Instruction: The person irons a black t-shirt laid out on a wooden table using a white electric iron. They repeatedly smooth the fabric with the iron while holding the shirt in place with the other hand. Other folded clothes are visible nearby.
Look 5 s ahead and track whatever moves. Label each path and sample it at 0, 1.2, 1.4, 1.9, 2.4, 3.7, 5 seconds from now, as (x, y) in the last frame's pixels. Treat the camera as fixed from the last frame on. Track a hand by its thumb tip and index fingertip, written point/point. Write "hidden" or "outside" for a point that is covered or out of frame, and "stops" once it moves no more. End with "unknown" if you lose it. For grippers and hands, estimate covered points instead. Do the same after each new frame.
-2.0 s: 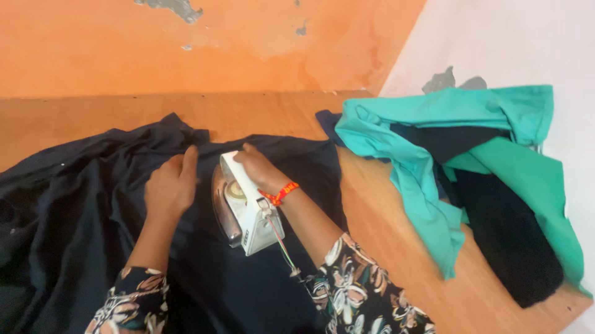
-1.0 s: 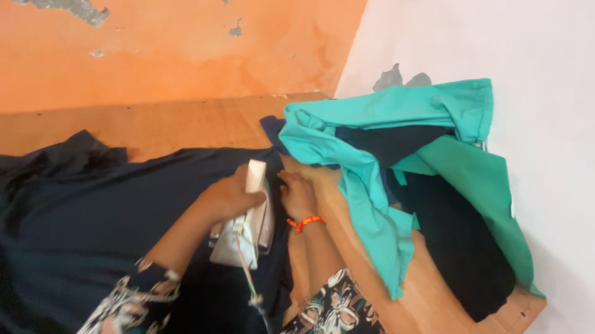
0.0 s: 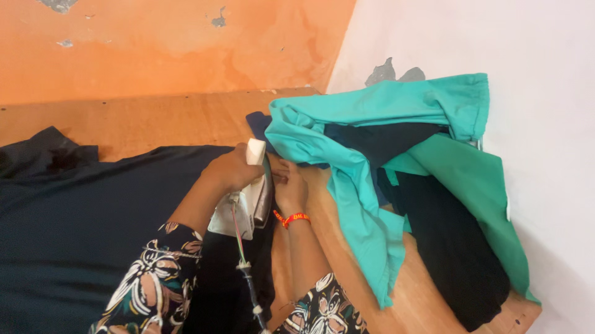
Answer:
white electric iron: (245, 193) (237, 197) (237, 186) (237, 185) (241, 207) (234, 217) (236, 219)
black t-shirt: (102, 237) (98, 221) (104, 221) (97, 223) (104, 227) (99, 237) (87, 255)
left hand: (260, 173)/(243, 152) (250, 174)/(230, 158) (252, 164)/(231, 149) (252, 164)/(232, 147) (256, 186)/(241, 164) (252, 194)/(233, 171) (251, 202)/(235, 179)
right hand: (284, 179)/(281, 161) (263, 144)/(263, 144) (269, 145)/(270, 142) (282, 149)/(277, 143) (281, 163)/(272, 153) (267, 163)/(263, 155) (267, 157)/(263, 148)

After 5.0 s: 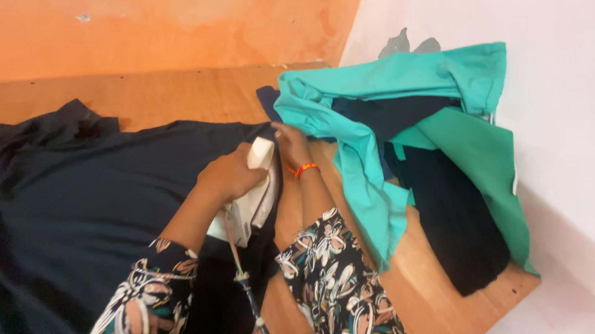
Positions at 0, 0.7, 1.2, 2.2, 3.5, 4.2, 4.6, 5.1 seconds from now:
white electric iron: (249, 193) (241, 186) (246, 218) (225, 221) (123, 170) (110, 168) (130, 192) (102, 156)
black t-shirt: (112, 223) (56, 287) (56, 287) (56, 287) (3, 240) (25, 241) stops
left hand: (263, 176)/(247, 154) outside/(200, 299) outside/(205, 330) (115, 265)/(99, 222) (20, 133)/(8, 112) (84, 173)/(72, 146) (49, 144)/(50, 128) (109, 211)/(73, 180)
right hand: (277, 134)/(273, 125) (223, 164)/(262, 123) (251, 199)/(260, 145) (226, 193)/(243, 146) (156, 152)/(146, 109) (128, 151)/(124, 100) (117, 161)/(146, 120) (201, 169)/(209, 146)

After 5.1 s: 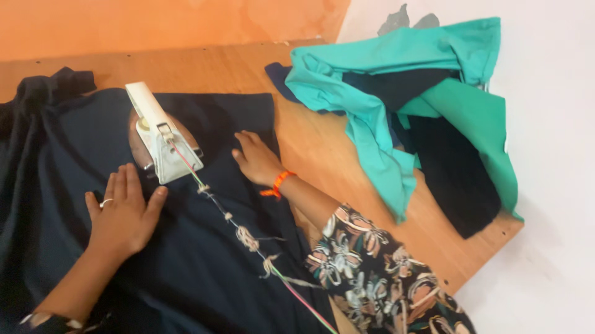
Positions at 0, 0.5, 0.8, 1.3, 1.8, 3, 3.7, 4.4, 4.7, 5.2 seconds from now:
white electric iron: (162, 137) (162, 137) (166, 132) (210, 164) (237, 158) (213, 185) (145, 173) (131, 192) (164, 189) (185, 158)
black t-shirt: (121, 209) (139, 214) (118, 224) (109, 238) stops
left hand: (165, 188)/(127, 163) (261, 255)/(252, 218) (312, 311)/(319, 267) outside/(311, 291) outside/(328, 309) outside/(328, 314) (307, 317)/(316, 301) (291, 319)/(296, 307) (248, 297)/(258, 293) (124, 247)/(76, 212)
right hand: (233, 151)/(237, 132) (239, 126)/(245, 102) (153, 125)/(170, 95) (218, 155)/(215, 149) (223, 142)/(238, 132) (200, 170)/(224, 167) (104, 140)/(138, 139) (78, 147)/(124, 164) (130, 162)/(155, 171) (155, 124)/(175, 114)

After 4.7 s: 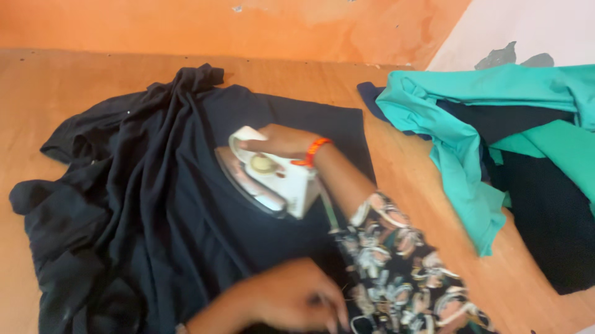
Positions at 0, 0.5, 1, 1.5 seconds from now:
white electric iron: (266, 174) (284, 151) (262, 181) (224, 174)
left hand: (324, 290)/(331, 290) (219, 216)/(189, 178) (212, 234)/(160, 179) (195, 233)/(146, 179)
right hand: (244, 145)/(256, 158) (264, 118)/(279, 112) (238, 160)/(239, 152) (194, 137)/(216, 140)

